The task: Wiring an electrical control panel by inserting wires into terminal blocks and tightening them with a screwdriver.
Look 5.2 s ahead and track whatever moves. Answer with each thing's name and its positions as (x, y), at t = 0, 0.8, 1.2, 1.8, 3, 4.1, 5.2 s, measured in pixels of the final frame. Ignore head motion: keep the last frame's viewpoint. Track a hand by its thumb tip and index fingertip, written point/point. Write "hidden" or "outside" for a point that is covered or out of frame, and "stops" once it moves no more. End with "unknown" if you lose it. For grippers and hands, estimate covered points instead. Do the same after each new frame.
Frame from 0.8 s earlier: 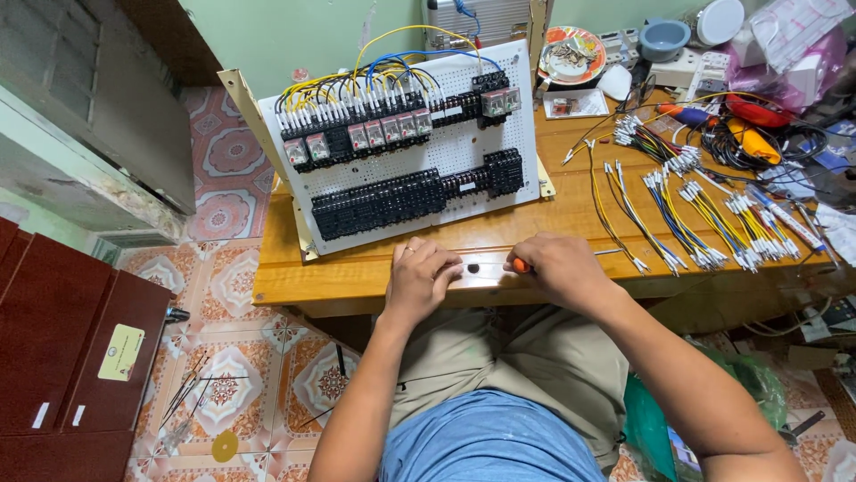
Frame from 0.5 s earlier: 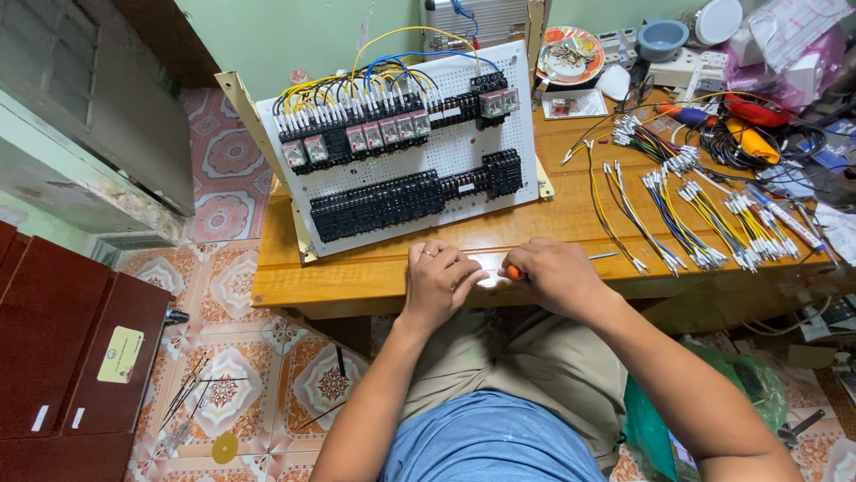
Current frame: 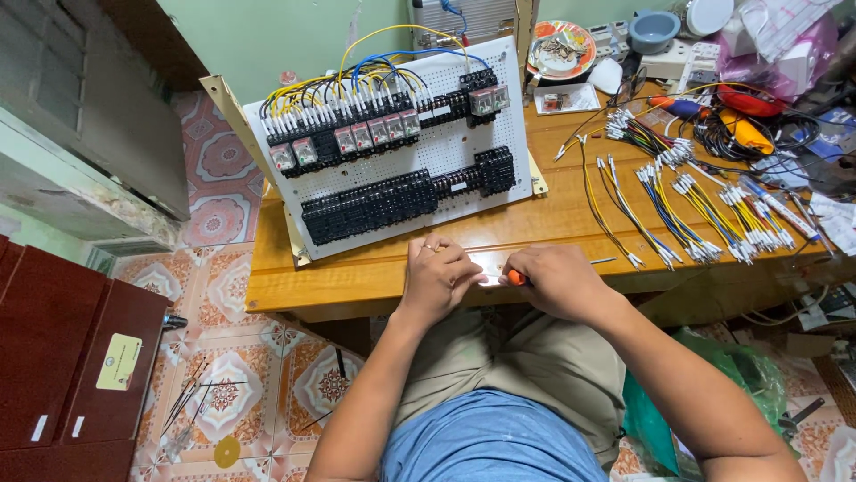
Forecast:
orange and blue screwdriver: (515, 277) (548, 289) (683, 288) (741, 238) (752, 213) (493, 104) (467, 104)
thin white label strip: (594, 261) (532, 287) (605, 258) (731, 185) (718, 173) hidden hidden
left hand: (484, 273)/(478, 274) (485, 272)/(482, 267) (479, 266)/(473, 250) (473, 257)/(468, 253) (468, 251)/(464, 254) (407, 63)/(409, 58) (420, 73)/(419, 68)
right hand: (522, 292)/(520, 281) (545, 299)/(550, 290) (644, 286)/(646, 283) (719, 230)/(730, 236) (715, 225)/(723, 215) (479, 113)/(494, 93) (451, 104)/(463, 96)

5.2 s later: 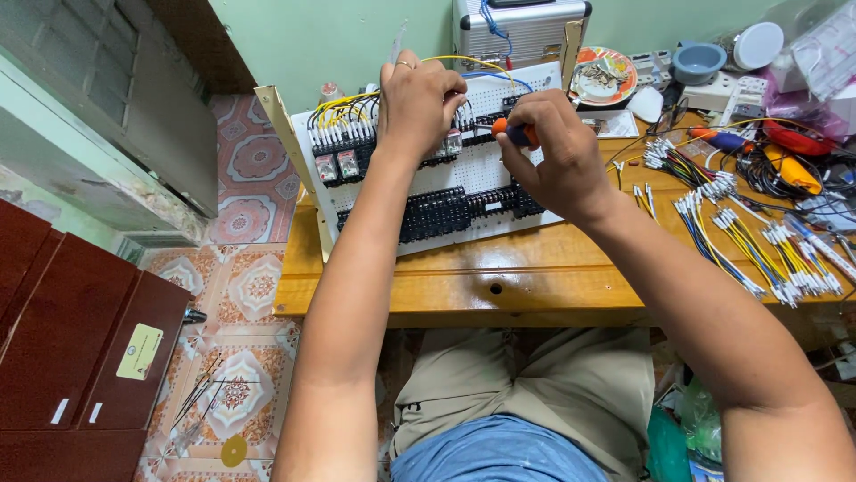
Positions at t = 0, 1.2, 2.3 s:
orange and blue screwdriver: (519, 131) (499, 130) (497, 125)
left hand: (465, 96)/(465, 90) (466, 105)/(467, 106) (421, 95)/(420, 66)

